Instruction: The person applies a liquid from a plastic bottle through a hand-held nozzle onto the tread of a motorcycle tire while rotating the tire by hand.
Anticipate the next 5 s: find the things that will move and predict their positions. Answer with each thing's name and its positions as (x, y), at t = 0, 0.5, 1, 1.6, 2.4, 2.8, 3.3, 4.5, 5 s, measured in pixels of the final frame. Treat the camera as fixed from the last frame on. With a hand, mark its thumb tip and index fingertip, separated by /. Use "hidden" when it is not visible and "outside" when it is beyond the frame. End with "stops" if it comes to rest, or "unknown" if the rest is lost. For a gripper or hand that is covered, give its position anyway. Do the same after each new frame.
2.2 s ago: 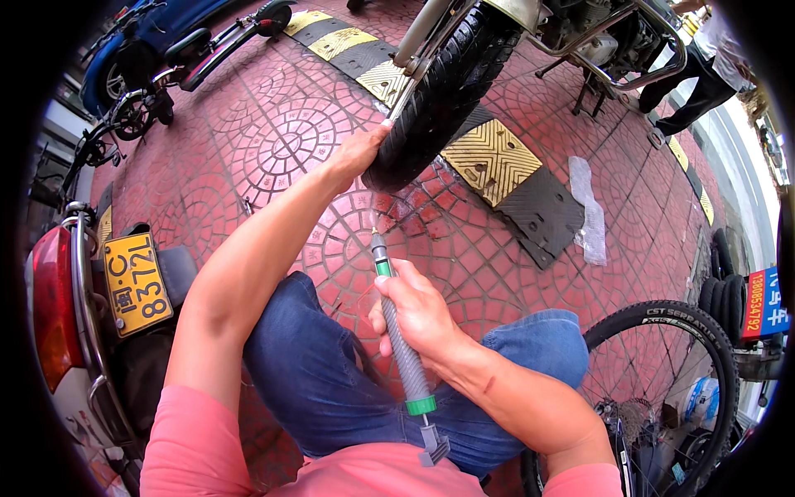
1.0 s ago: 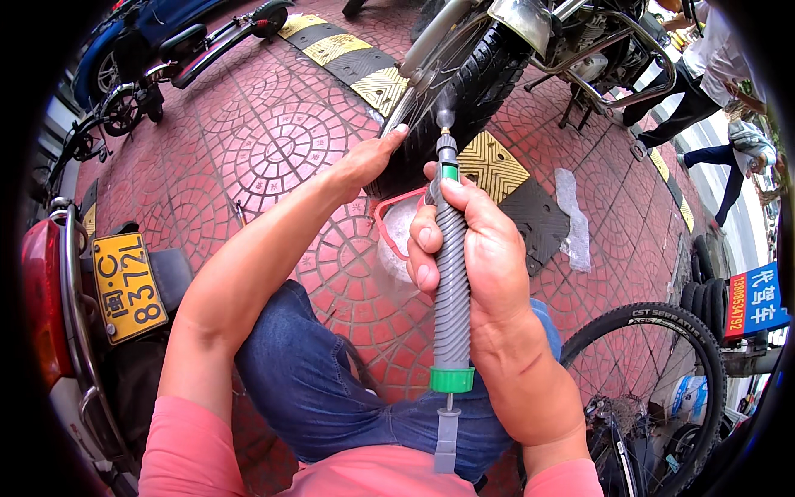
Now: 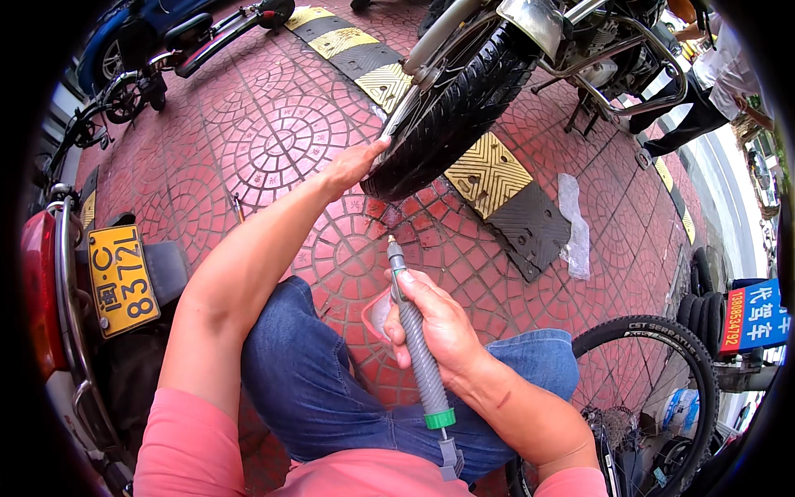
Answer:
gray and green pump sprayer with plastic bottle: (410, 323) (420, 313) (432, 316) (452, 338) (537, 260) (523, 271) (485, 315) (423, 285) (452, 254)
motorcycle front wheel with black tire: (450, 107) (448, 112) (441, 108) (426, 103) (440, 104) (439, 106) (446, 112) (459, 104) (459, 103)
left hand: (386, 140)/(386, 157) (392, 148)/(400, 156) (405, 147)/(410, 148) (400, 145)/(406, 148) (404, 101)/(420, 114) (398, 112)/(416, 122) (406, 107)/(426, 120) (412, 115)/(415, 140) (414, 114)/(428, 137)
right hand: (407, 275)/(387, 276) (414, 271)/(403, 270) (425, 277)/(415, 277) (453, 293)/(443, 295) (548, 214)/(515, 200) (526, 236)/(496, 222) (480, 280)/(454, 269) (427, 233)/(404, 223) (468, 191)/(434, 176)

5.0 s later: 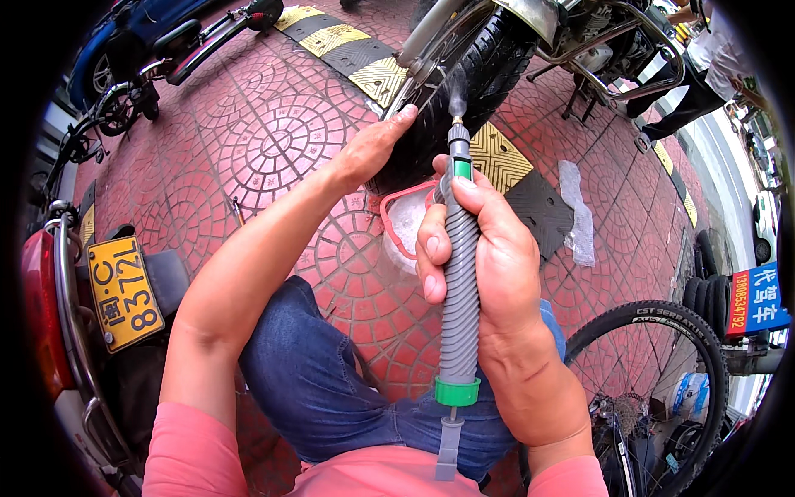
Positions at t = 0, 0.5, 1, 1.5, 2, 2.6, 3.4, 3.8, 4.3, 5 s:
gray and green pump sprayer with plastic bottle: (460, 248) (486, 257) (421, 316) (415, 324) (417, 326) (432, 326) (526, 273) (535, 280) (525, 291) (521, 294)
left hand: (412, 106)/(428, 129) (375, 129)/(369, 144) (385, 143)/(380, 159) (376, 157)/(376, 173) (396, 134)/(404, 148) (400, 122)/(414, 132) (410, 97)/(414, 118) (403, 108)/(413, 123) (397, 118)/(411, 126) (401, 116)/(411, 124)
right hand: (473, 182)/(437, 168) (495, 212)/(463, 193) (414, 276)/(398, 273) (395, 288)/(397, 281) (395, 299)/(398, 287) (410, 299)/(413, 285) (537, 224)/(497, 213) (546, 234)/(507, 225) (537, 240)/(496, 231) (531, 248)/(493, 234)

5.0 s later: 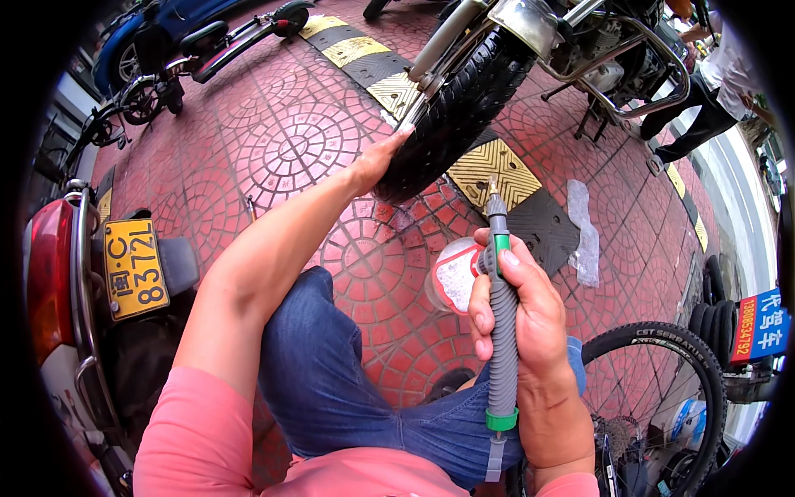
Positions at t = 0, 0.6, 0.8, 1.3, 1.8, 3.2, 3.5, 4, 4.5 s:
gray and green pump sprayer with plastic bottle: (501, 296) (444, 320) (456, 315) (510, 268) (510, 277) (495, 291) stops
left hand: (407, 128)/(418, 136) (409, 119)/(430, 136) (427, 80)/(448, 111) (414, 115)/(434, 135) (407, 125)/(427, 137) (407, 125)/(423, 137) (407, 125)/(423, 135) (405, 130)/(420, 138) (416, 130)/(422, 143)
right hand: (511, 251)/(478, 237) (441, 279)/(423, 276) (456, 269)/(432, 268) (529, 220)/(493, 216) (525, 231)/(490, 227) (505, 245)/(477, 237) (505, 245)/(476, 238) (498, 252)/(468, 243) (512, 251)/(481, 238)

